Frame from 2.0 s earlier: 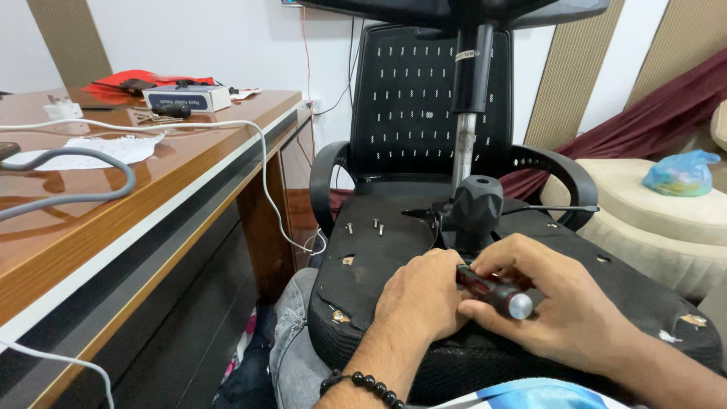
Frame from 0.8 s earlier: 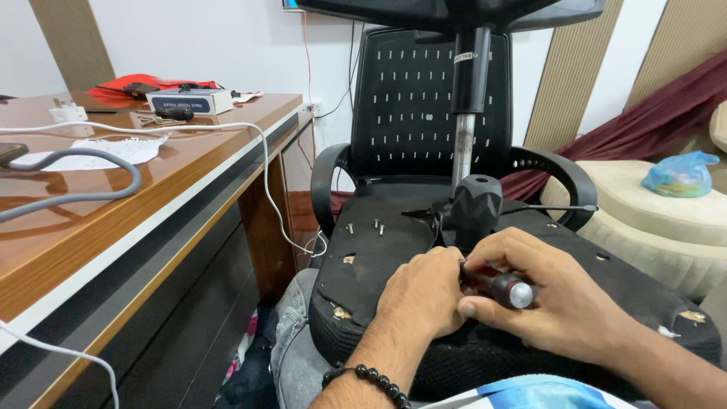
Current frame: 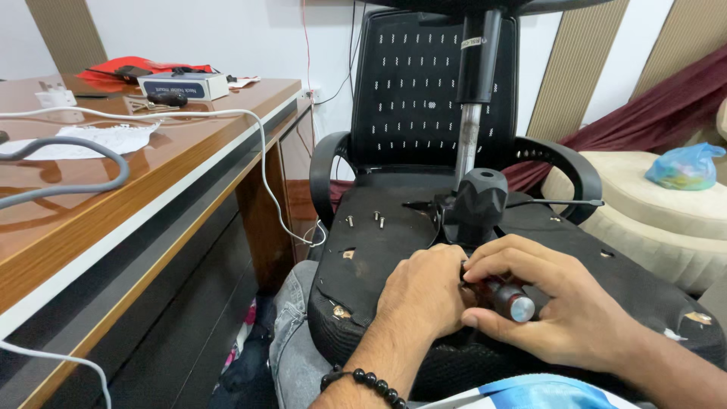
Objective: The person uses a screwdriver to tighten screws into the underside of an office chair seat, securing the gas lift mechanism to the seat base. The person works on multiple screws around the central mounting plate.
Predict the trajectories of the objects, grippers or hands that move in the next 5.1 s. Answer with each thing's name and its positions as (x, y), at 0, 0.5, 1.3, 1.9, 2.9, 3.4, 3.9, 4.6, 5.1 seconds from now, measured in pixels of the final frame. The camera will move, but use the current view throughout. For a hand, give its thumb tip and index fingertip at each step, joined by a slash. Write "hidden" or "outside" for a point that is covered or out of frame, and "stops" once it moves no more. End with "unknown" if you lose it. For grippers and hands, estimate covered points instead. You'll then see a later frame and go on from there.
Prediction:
red and black screwdriver: (498, 295) (490, 293) (495, 277) (498, 295) (497, 285) (490, 295) (499, 288) (492, 280) (496, 292)
left hand: (474, 305)/(463, 281) (476, 292)/(461, 276) (470, 303)/(462, 276) (477, 295)/(463, 278) (476, 288)/(461, 277) (474, 295)/(465, 279) (475, 293)/(461, 274) (476, 290)/(463, 270) (473, 297)/(464, 270)
right hand: (473, 323)/(471, 281) (486, 323)/(464, 280) (477, 297)/(499, 268) (472, 320)/(480, 271) (472, 311)/(496, 272) (484, 320)/(469, 281) (491, 309)/(474, 271) (481, 302)/(469, 259) (482, 314)/(472, 275)

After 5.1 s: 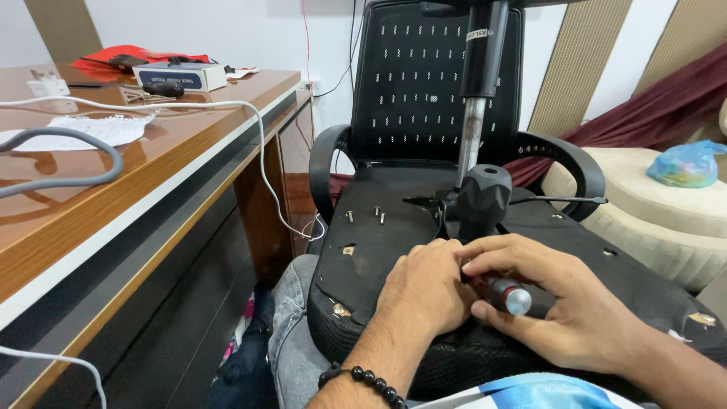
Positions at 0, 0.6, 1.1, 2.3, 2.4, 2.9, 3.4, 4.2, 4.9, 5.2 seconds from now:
red and black screwdriver: (498, 291) (500, 285) (496, 285) (498, 262) (501, 243) (487, 250) (520, 224) (517, 219) (514, 207) (486, 177)
left hand: (473, 295)/(464, 268) (472, 294)/(462, 269) (469, 296)/(461, 268) (470, 287)/(462, 270) (483, 277)/(460, 256) (468, 274)/(457, 250) (483, 264)/(463, 243) (453, 263)/(441, 237) (447, 255)/(442, 246) (446, 244)/(440, 243)
right hand: (482, 313)/(473, 273) (479, 309)/(465, 262) (475, 308)/(473, 262) (474, 282)/(495, 253) (475, 255)/(489, 231) (480, 273)/(480, 236) (490, 236)/(488, 222) (513, 210)/(501, 211) (505, 206)/(496, 199) (477, 192)/(468, 158)

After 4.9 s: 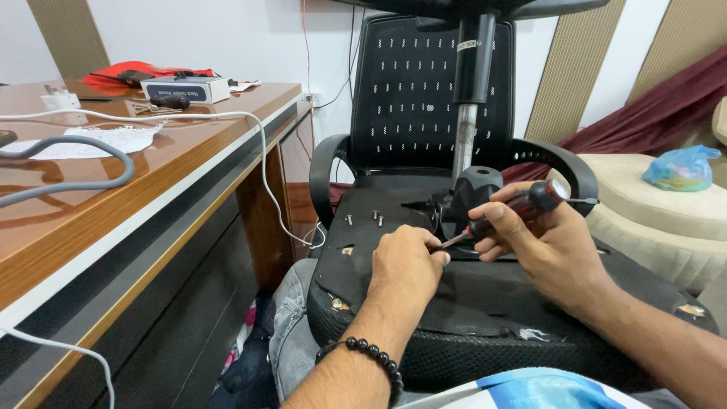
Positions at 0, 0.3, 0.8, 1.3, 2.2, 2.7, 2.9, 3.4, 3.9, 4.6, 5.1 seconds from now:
red and black screwdriver: (508, 211) (480, 182) (458, 174) (442, 173) (465, 182) (477, 204) (582, 197) (570, 247) (549, 248) (548, 255) (564, 247)
left hand: (444, 258)/(440, 250) (443, 247)/(437, 247) (445, 234)/(440, 233) (438, 236)/(433, 241) (439, 245)/(438, 246) (468, 253)/(465, 259) (482, 275)/(462, 253) (520, 266)/(510, 250) (524, 258)/(518, 249) (513, 272)/(521, 242) (537, 275)/(522, 239)
right hand: (499, 210)/(491, 204) (472, 197)/(463, 164) (439, 191)/(451, 187) (437, 204)/(429, 199) (445, 207)/(453, 196) (467, 236)/(455, 210) (550, 213)/(544, 201) (537, 253)/(535, 238) (543, 263)/(531, 229) (545, 275)/(527, 236) (560, 247)/(553, 238)

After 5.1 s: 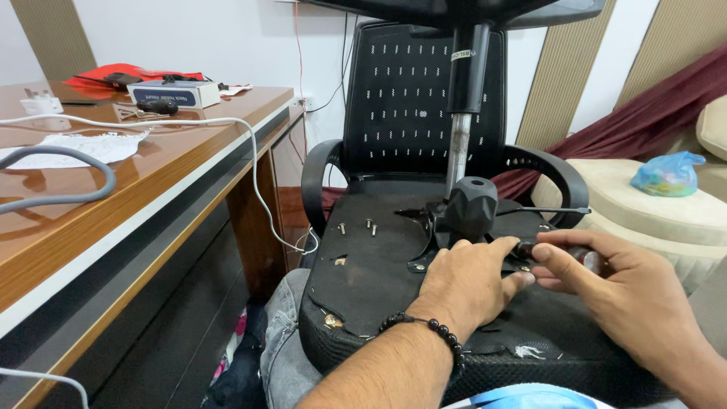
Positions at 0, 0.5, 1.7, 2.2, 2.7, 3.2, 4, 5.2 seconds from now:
red and black screwdriver: (554, 253) (550, 240) (542, 249) (552, 276) (542, 284) (545, 272) (547, 271) (535, 265)
left hand: (528, 283)/(513, 246) (530, 283)/(507, 248) (528, 281)/(495, 247) (529, 288)/(528, 265) (528, 294)/(526, 261) (530, 287)/(531, 257) (517, 277)/(503, 247) (520, 231)/(518, 271)
right hand: (550, 254)/(543, 244) (554, 251)/(558, 229) (548, 271)/(546, 240) (535, 263)/(562, 272) (536, 300)/(533, 263) (557, 273)/(548, 265) (562, 259)/(542, 276) (544, 245)/(524, 271)

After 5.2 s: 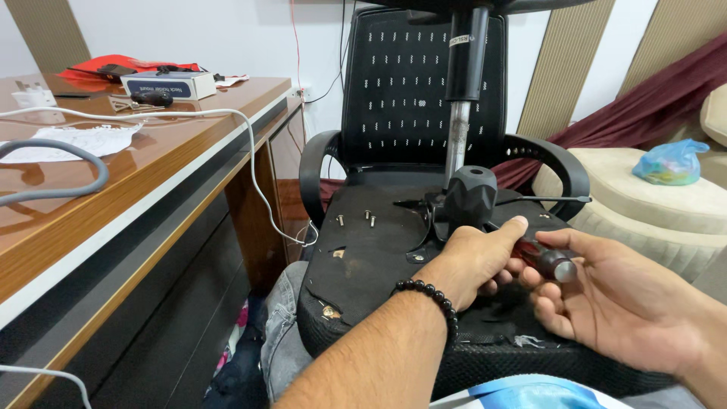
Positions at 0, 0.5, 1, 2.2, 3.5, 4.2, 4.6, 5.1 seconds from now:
red and black screwdriver: (536, 256) (545, 261) (559, 267) (552, 254) (548, 259) (542, 257) (541, 263) (535, 272)
left hand: (521, 222)/(519, 262) (526, 231)/(520, 270) (527, 243)/(534, 267) (522, 229)/(525, 271) (524, 227)/(516, 270) (524, 232)/(520, 271) (513, 226)/(519, 270) (511, 231)/(513, 271)
right hand: (545, 236)/(525, 262) (545, 230)/(555, 258) (558, 242)/(542, 249) (554, 224)/(538, 264) (559, 241)/(535, 253) (564, 245)/(538, 258) (565, 250)/(538, 271) (545, 248)/(526, 265)

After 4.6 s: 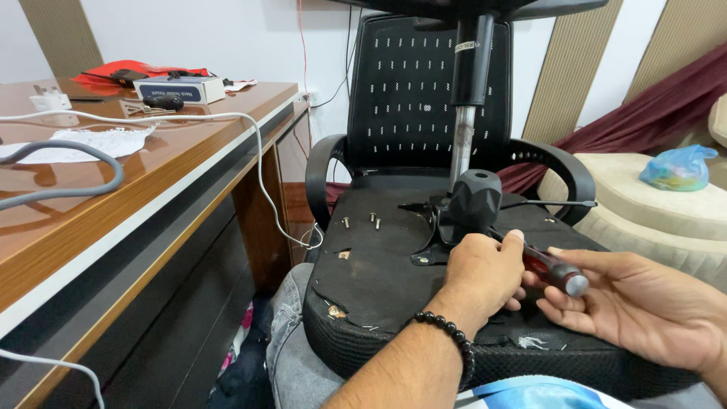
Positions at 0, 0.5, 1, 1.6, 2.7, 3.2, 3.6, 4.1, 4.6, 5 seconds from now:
red and black screwdriver: (545, 267) (539, 276) (545, 268) (552, 262) (560, 257) (554, 260) (576, 264) (575, 266) (629, 203) (565, 235)
left hand: (517, 230)/(523, 273) (515, 234)/(517, 274) (520, 236)/(517, 278) (518, 238)/(531, 275) (525, 240)/(526, 281) (520, 240)/(524, 279) (534, 233)/(521, 278) (480, 230)/(494, 248) (456, 216)/(475, 256) (456, 245)/(459, 238)
right hand: (569, 255)/(542, 275) (549, 252)/(530, 269) (557, 244)/(538, 269) (568, 242)/(549, 269) (573, 248)/(547, 261) (558, 235)/(549, 264) (595, 251)/(546, 282) (606, 250)/(542, 265) (661, 177)/(624, 192) (563, 233)/(554, 231)

